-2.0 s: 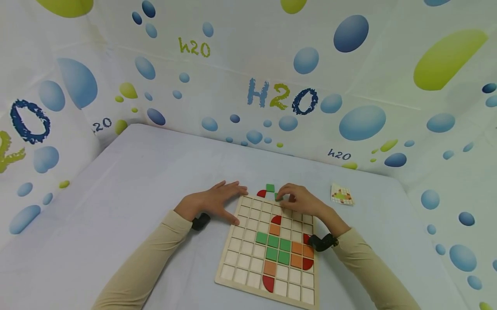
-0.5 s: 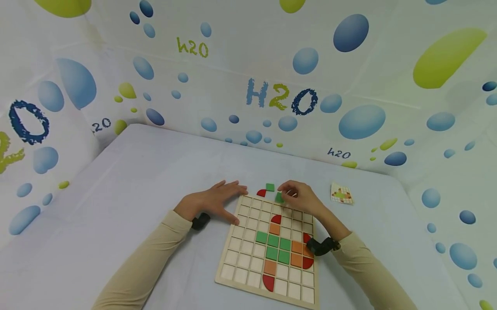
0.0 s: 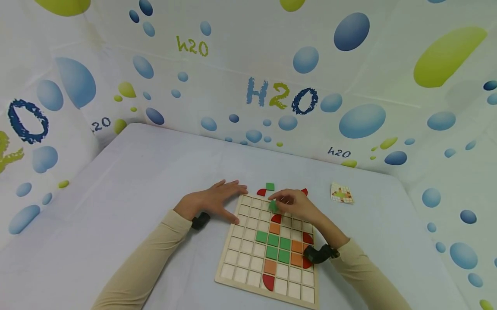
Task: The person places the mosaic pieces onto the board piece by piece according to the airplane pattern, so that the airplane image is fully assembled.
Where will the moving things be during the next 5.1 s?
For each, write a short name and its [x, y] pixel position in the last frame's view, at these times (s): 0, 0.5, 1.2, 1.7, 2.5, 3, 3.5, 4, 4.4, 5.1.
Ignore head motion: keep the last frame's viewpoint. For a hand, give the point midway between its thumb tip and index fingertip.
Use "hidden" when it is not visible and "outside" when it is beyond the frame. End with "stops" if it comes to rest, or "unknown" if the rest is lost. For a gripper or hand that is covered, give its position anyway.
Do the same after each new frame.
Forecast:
green square tile: [273, 207] [266, 218] [260, 240] [260, 249] stops
right hand: [267, 202] [260, 213] [254, 236] [252, 245] [253, 248] [254, 239] [257, 217] [262, 203] [267, 191] [265, 190]

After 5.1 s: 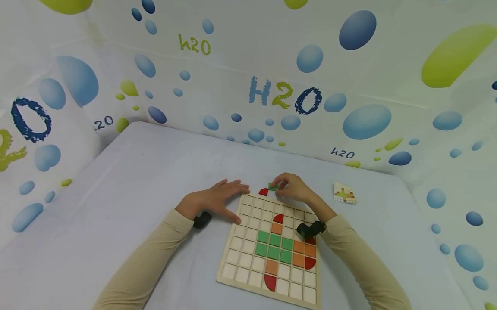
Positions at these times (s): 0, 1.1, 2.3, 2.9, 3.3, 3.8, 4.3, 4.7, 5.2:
green square tile: [273, 187] [270, 197] [260, 221] [254, 233] [252, 243] [249, 247] stops
right hand: [267, 190] [263, 199] [254, 222] [248, 236] [246, 246] [243, 249] [248, 242] [255, 236] [269, 221]

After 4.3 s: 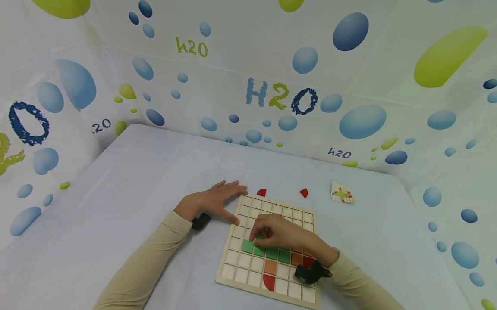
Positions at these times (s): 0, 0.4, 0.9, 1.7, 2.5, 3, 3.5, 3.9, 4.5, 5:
red quarter-circle tile: [304, 193] [304, 193] [304, 193] hidden [303, 196] [295, 198] [284, 202] [275, 208] [264, 223] [257, 231]
right hand: [246, 242] [253, 236] [267, 221] [290, 202] [294, 198] [287, 199] [276, 204] [267, 210] [255, 225] [248, 235]

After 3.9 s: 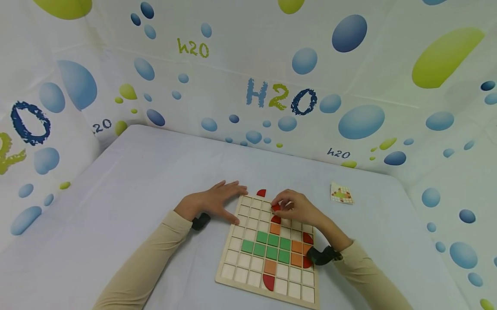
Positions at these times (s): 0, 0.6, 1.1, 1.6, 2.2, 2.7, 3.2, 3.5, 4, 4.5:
red quarter-circle tile: [276, 208] [264, 222] [257, 230] [254, 232] [250, 235] stops
right hand: [267, 210] [255, 225] [249, 234] [246, 234] [245, 237] [246, 232] [253, 210] [256, 200] [257, 198] [259, 194]

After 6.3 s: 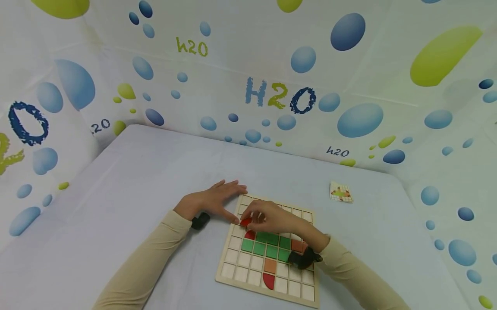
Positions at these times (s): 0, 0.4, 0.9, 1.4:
red quarter-circle tile: [245, 222] [239, 233] [235, 242] [235, 243]
right hand: [239, 223] [233, 235] [229, 245] [228, 248]

